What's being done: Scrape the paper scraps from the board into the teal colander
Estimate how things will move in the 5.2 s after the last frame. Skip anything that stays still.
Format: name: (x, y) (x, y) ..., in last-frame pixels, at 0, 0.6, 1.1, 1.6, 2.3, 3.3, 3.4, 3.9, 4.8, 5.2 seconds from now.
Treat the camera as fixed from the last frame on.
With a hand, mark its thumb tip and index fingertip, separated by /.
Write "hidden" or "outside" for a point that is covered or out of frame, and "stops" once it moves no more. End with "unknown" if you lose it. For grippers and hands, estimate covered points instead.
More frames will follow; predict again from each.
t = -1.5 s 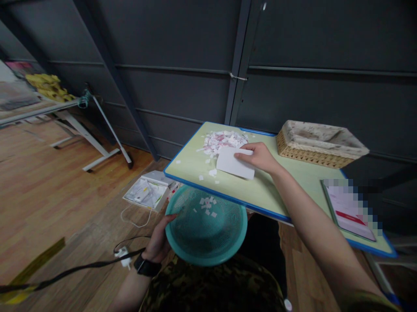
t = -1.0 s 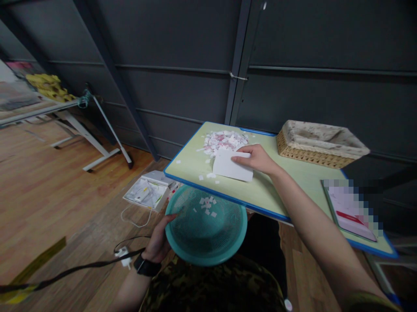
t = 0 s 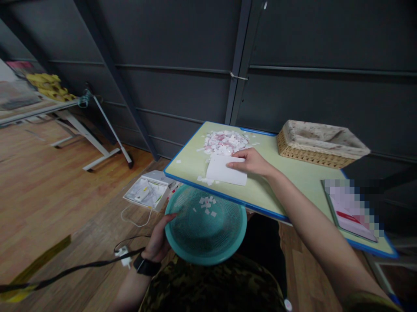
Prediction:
teal plastic colander: (205, 224) (202, 221) (201, 220) (202, 220) (183, 215) (181, 216) (186, 220) (214, 239) (211, 239) (209, 237)
white scraper card: (227, 170) (215, 173) (224, 178) (219, 174) (195, 155) (223, 155) (244, 150) (249, 158) (246, 162) (245, 165)
left hand: (179, 215)/(183, 214) (176, 213)/(178, 211) (175, 213)/(178, 209) (175, 213)/(177, 212) (157, 210)/(162, 208) (153, 214)/(157, 211) (160, 215)/(164, 213) (186, 219)/(189, 220) (184, 219)/(185, 221) (182, 218)/(185, 220)
right hand: (228, 165)/(232, 167) (217, 167)/(220, 170) (225, 174)/(236, 172) (221, 169)/(226, 171) (198, 152)/(198, 152) (228, 150)/(227, 146) (245, 145)/(245, 141) (253, 150)/(250, 147) (249, 153)/(246, 151) (248, 155)/(245, 154)

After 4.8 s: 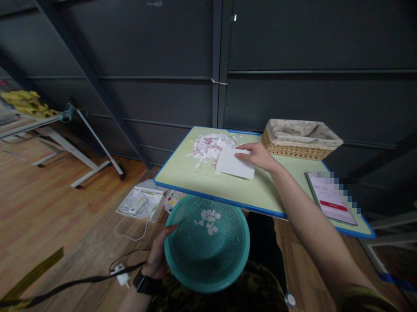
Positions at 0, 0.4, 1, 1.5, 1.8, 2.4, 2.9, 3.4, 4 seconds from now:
white scraper card: (235, 163) (234, 166) (225, 172) (230, 164) (232, 165) (231, 170) (224, 177) (221, 177) (212, 176)
right hand: (237, 154)/(234, 152) (235, 156)/(233, 155) (225, 164)/(223, 162) (231, 156)/(229, 153) (232, 158)/(230, 155) (230, 163)/(229, 160) (226, 171)/(226, 168) (224, 169)/(225, 166) (214, 172)/(225, 170)

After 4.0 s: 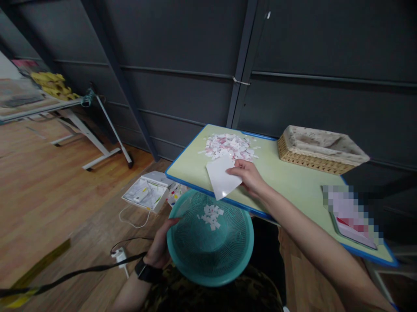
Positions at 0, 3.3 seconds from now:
white scraper card: (223, 176) (270, 167)
right hand: (226, 172)/(237, 172) (288, 167)/(278, 168)

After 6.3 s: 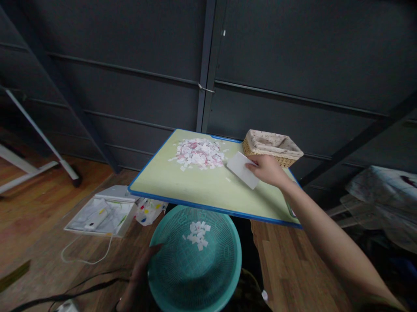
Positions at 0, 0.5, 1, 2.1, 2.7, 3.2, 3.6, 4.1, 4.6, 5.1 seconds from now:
teal plastic colander: (195, 259) (192, 254) (191, 248) stops
white scraper card: (243, 170) (219, 179) (219, 167) (224, 166) (218, 168) (217, 170) (218, 168) (224, 172) (220, 173) (228, 170)
left hand: (163, 241)/(160, 219) (161, 240)/(164, 235) (160, 235)/(163, 227) (164, 233)/(168, 227) (162, 233)/(166, 228) (158, 233)/(164, 227) (157, 233)/(162, 230) (158, 234)/(162, 233) stops
right hand: (248, 165)/(246, 168) (231, 187)/(223, 177) (227, 170)/(222, 161) (230, 161)/(223, 157) (224, 164)/(217, 159) (222, 166)/(216, 162) (225, 165)/(218, 160) (227, 165)/(220, 162) (223, 167)/(216, 162) (230, 162)/(224, 160)

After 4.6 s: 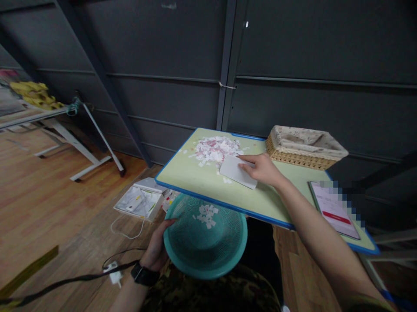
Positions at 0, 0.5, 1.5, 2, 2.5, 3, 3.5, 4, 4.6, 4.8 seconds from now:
white scraper card: (238, 171) (246, 168) (235, 172) (234, 179) (224, 192) (227, 176) (213, 187) (267, 178) (193, 146) (193, 149)
left hand: (178, 222)/(182, 221) (179, 222)/(181, 222) (180, 222)/(183, 222) (179, 221)/(183, 220) (179, 221)/(184, 220) (178, 221)/(184, 219) (178, 223)/(182, 219) (182, 225)/(186, 223) (169, 227)/(175, 222) (172, 229)/(177, 228)
right hand: (242, 165)/(235, 159) (250, 160)/(243, 158) (239, 167)/(232, 161) (237, 173)/(232, 171) (226, 186)/(226, 181) (231, 169)/(232, 164) (217, 181)/(226, 178) (269, 172)/(280, 170) (195, 141)/(195, 138) (194, 143)/(193, 139)

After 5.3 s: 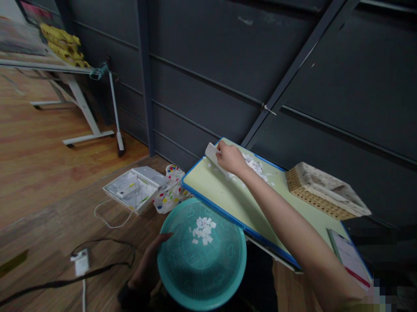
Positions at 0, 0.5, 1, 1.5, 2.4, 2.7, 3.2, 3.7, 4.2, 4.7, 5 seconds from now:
teal plastic colander: (202, 254) (197, 250) (197, 240) (200, 238) (202, 239) (205, 238) (204, 239) (204, 243) (209, 251) stops
white scraper card: (216, 158) (219, 175) (250, 180) (218, 185) (218, 196) (220, 197) (222, 199) (252, 168) (244, 177) (242, 176) (240, 177)
pile of paper scraps: (250, 167) (243, 164) (237, 165) (237, 165) (237, 165) (237, 165) (237, 165) (237, 165) (233, 161) stops
left hand: (172, 236)/(175, 227) (167, 233)/(171, 230) (171, 224)/(177, 219) (174, 218)/(177, 215) (177, 219)/(181, 216) (179, 220)/(182, 218) (179, 221)/(180, 218) (180, 224)/(182, 220) (186, 227)/(187, 215) (184, 227)/(187, 221) (184, 228)/(185, 227)
right hand: (220, 155)/(218, 151) (227, 177)/(224, 174) (256, 177)/(252, 172) (226, 187)/(217, 180) (226, 194)/(217, 189) (228, 192)/(219, 188) (228, 194)/(221, 192) (262, 163)/(260, 157) (250, 177)/(246, 169) (248, 177)/(244, 169) (246, 176)/(242, 169)

